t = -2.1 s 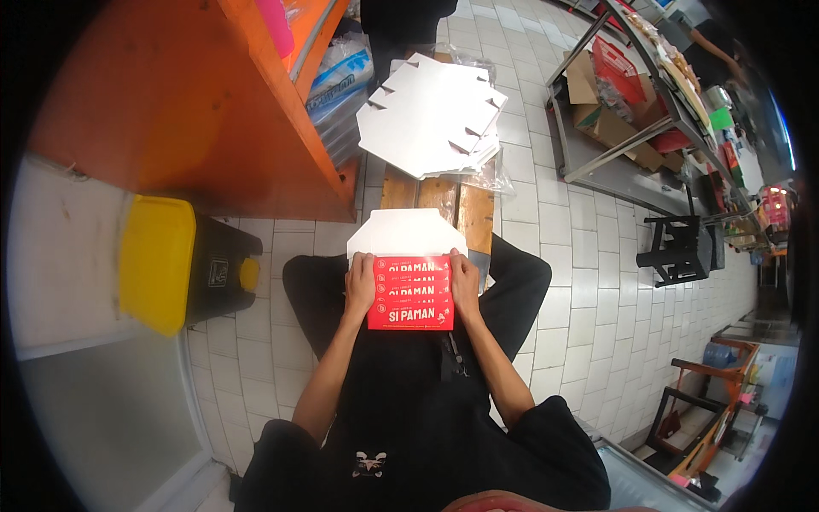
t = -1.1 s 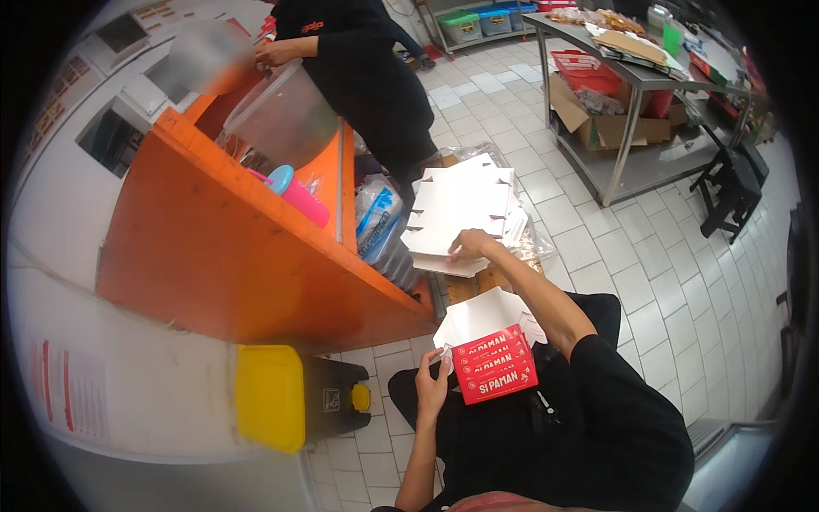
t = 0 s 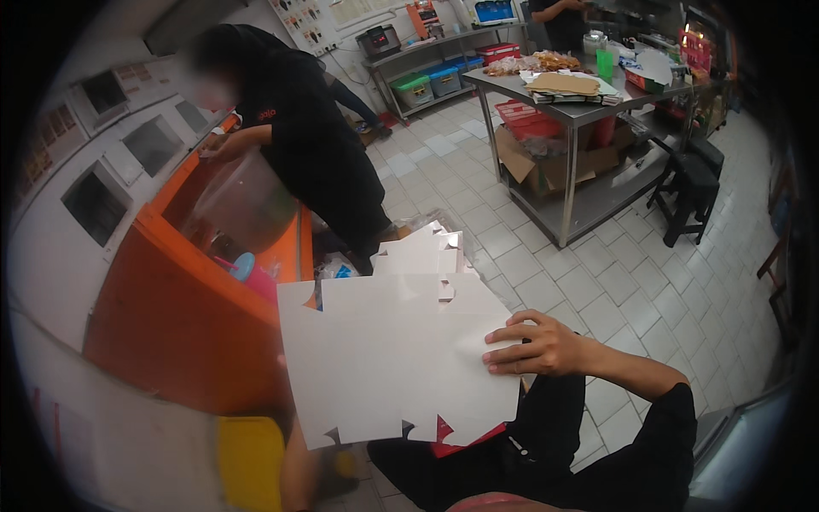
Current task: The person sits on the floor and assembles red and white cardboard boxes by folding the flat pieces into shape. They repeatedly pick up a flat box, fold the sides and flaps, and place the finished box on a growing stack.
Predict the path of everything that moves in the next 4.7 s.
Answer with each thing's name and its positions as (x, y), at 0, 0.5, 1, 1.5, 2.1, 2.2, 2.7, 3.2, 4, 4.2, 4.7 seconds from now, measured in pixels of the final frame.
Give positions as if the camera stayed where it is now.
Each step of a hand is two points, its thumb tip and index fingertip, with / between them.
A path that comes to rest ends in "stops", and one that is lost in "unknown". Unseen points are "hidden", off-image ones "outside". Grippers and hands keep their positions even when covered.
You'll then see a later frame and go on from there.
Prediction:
red and white cardboard box: (397, 358) (395, 367) (432, 352) (448, 353) (445, 355) (453, 357) (436, 354) (432, 313) (466, 350) (450, 345) (396, 300)
left hand: (281, 362)/(322, 330) (354, 380)/(331, 348) (415, 389)/(414, 366) (450, 394)/(453, 373) (448, 385)/(433, 364) (454, 398)/(444, 375) (456, 393)/(447, 361) (437, 387)/(443, 366) (454, 371)/(436, 345) (433, 367)/(401, 341) (361, 332)/(343, 319)
right hand: (511, 368)/(497, 370) (496, 395)/(479, 395) (499, 407)/(454, 351) (481, 349)/(472, 334) (459, 347)/(445, 346) (467, 339)/(452, 342) (455, 356)/(445, 347) (478, 325)/(476, 315) (469, 350)/(467, 339) (498, 328)/(489, 317) (434, 307)/(429, 290)

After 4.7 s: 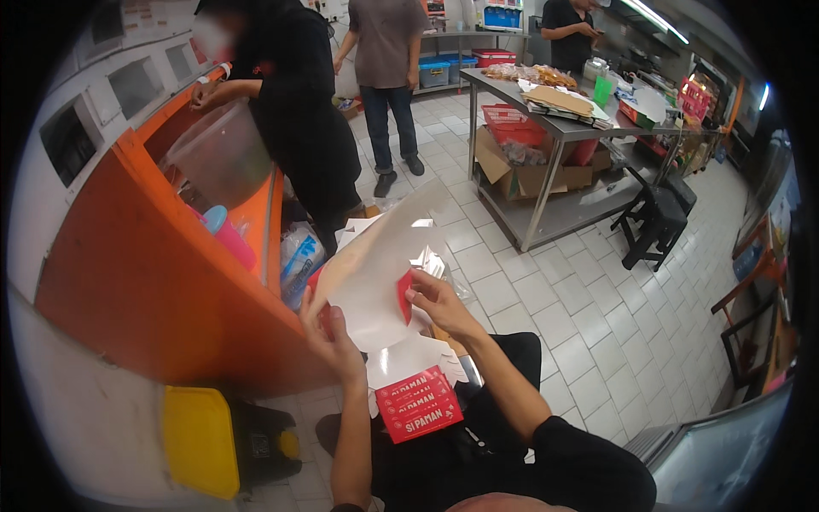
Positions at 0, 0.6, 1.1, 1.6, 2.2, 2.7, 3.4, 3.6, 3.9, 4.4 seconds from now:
red and white cardboard box: (374, 275) (353, 207) (374, 293) (397, 308) (462, 277) (452, 334) (425, 322) (424, 327) (431, 331) (450, 324)
left hand: (336, 303)/(317, 287) (364, 281)/(353, 264) (385, 300)/(374, 285) (415, 333)/(403, 315) (416, 417)/(429, 403) (458, 388)/(445, 348) (427, 354)/(406, 327) (440, 381)/(435, 339) (442, 394)/(444, 361) (436, 364)/(431, 345)
right hand: (409, 288)/(405, 270) (410, 204)/(409, 192) (471, 262)/(456, 267) (427, 314)/(432, 314) (476, 291)/(469, 285) (460, 312)/(449, 303) (443, 325)/(425, 319) (455, 312)/(444, 298) (457, 316)/(451, 297) (470, 308)/(450, 309)

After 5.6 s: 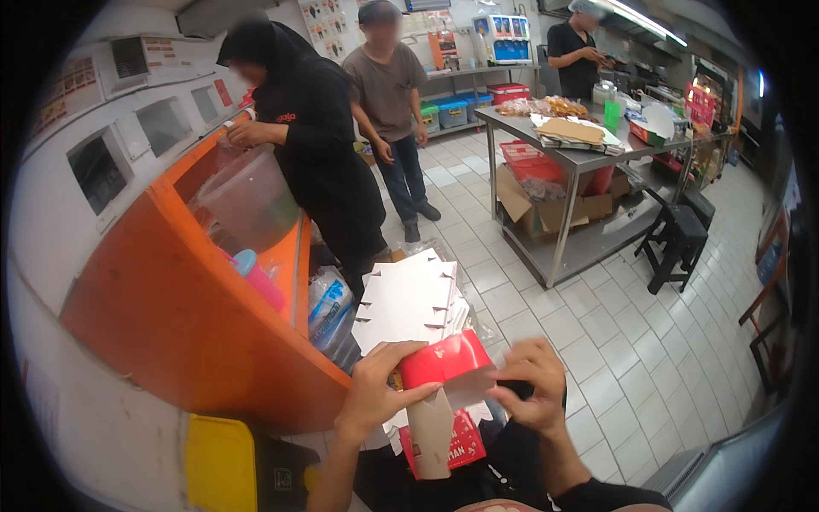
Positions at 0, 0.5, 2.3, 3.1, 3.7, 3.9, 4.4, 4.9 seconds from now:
red and white cardboard box: (443, 378) (477, 379) (461, 428) (415, 355) (410, 372) (419, 388) (425, 405) (424, 406)
left hand: (434, 389)/(425, 349) (398, 399)/(394, 378) (428, 411)/(433, 403) (396, 394)/(368, 356) (396, 395)/(385, 385) (403, 406)/(395, 402) (402, 421)/(407, 429) (395, 420)/(403, 439)
right hand: (488, 381)/(487, 366) (512, 355)/(504, 339) (499, 394)/(480, 395) (479, 332)/(456, 330) (441, 369)/(438, 364) (451, 388)/(447, 383) (450, 404)/(454, 402) (444, 404)/(456, 406)

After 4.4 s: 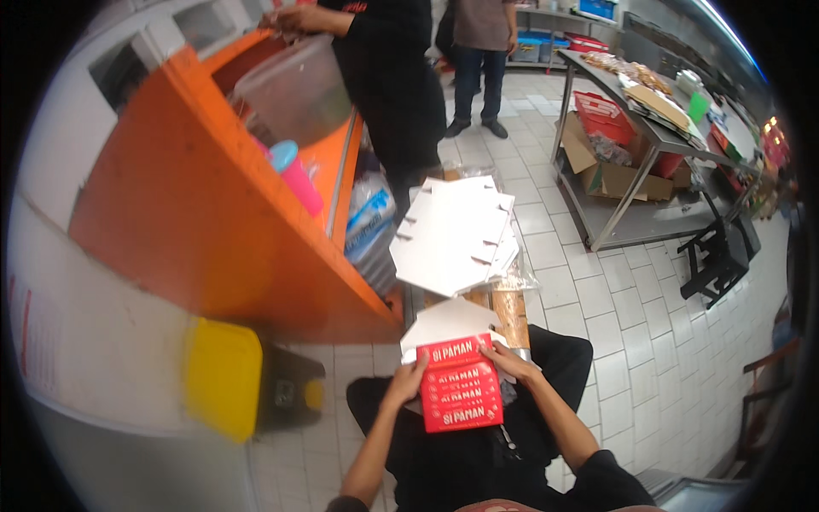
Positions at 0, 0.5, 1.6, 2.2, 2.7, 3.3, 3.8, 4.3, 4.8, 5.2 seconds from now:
red and white cardboard box: (453, 343) (456, 345) (463, 345) (462, 349) (463, 354) (458, 358) (458, 356) (457, 357) (463, 363) (463, 363)
left hand: (426, 356)/(427, 363) (418, 353)/(419, 372) (421, 357)/(418, 372) (418, 367)/(421, 375) (422, 374)/(410, 381) (423, 378)/(421, 373) (417, 366)/(427, 360) (416, 365)/(425, 366) (401, 364)/(395, 349) (414, 381)/(414, 366)
right hand: (480, 349)/(481, 346) (475, 348)/(482, 351) (481, 347)/(490, 365) (482, 357)/(487, 365) (488, 364)/(499, 370) (488, 369)/(492, 369) (492, 350)/(484, 352) (494, 351)/(489, 356) (455, 303)/(469, 275) (443, 274)/(450, 265)

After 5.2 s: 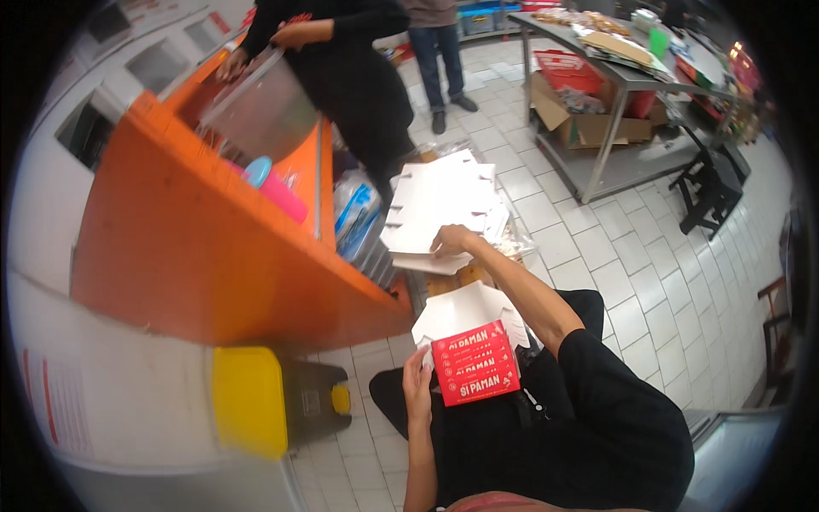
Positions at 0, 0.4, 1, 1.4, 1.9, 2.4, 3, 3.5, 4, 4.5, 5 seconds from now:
red and white cardboard box: (439, 205) (417, 235) (484, 298) (440, 273) (479, 236) (488, 251) (490, 273) (489, 238) (497, 245) (472, 229) (508, 264)
left hand: (427, 364)/(423, 349) (380, 330)/(410, 306) (432, 326)/(435, 291) (383, 264)/(373, 252) (483, 314)/(476, 285) (480, 297)/(473, 264) (495, 310)/(488, 273) (494, 326)/(508, 301) (502, 322)/(512, 304) (471, 311)/(495, 300) (493, 302)/(484, 285)
right hand: (433, 255)/(439, 246) (511, 292)/(496, 288) (571, 321)/(558, 319) (553, 316)/(535, 306) (514, 263)/(493, 261) (506, 256)/(485, 258) (506, 265)/(498, 259) (520, 265)/(516, 236) (508, 279)/(506, 240) (549, 235)/(540, 209) (515, 276)/(513, 239)

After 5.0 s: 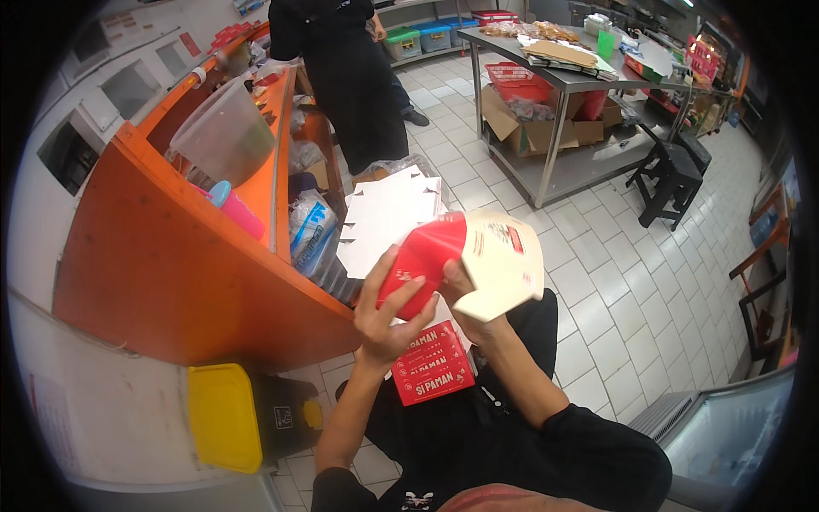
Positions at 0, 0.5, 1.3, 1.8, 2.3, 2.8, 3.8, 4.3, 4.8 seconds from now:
red and white cardboard box: (448, 262) (404, 273) (385, 324) (368, 258) (406, 251) (445, 243) (434, 278) (447, 306) (392, 275)
left hand: (431, 296)/(417, 278) (354, 285)/(339, 266) (412, 305)/(400, 291) (398, 278)/(393, 263) (424, 275)/(411, 258) (427, 366)/(436, 336) (419, 302)/(398, 269) (378, 295)/(370, 273) (396, 332)/(351, 296)
right hand: (444, 268)/(445, 237) (451, 251)/(473, 209) (451, 297)/(436, 282) (460, 246)/(436, 267) (439, 254)/(436, 257) (482, 231)/(470, 230) (460, 283)/(458, 291) (473, 273)/(462, 254) (445, 309)/(433, 256)

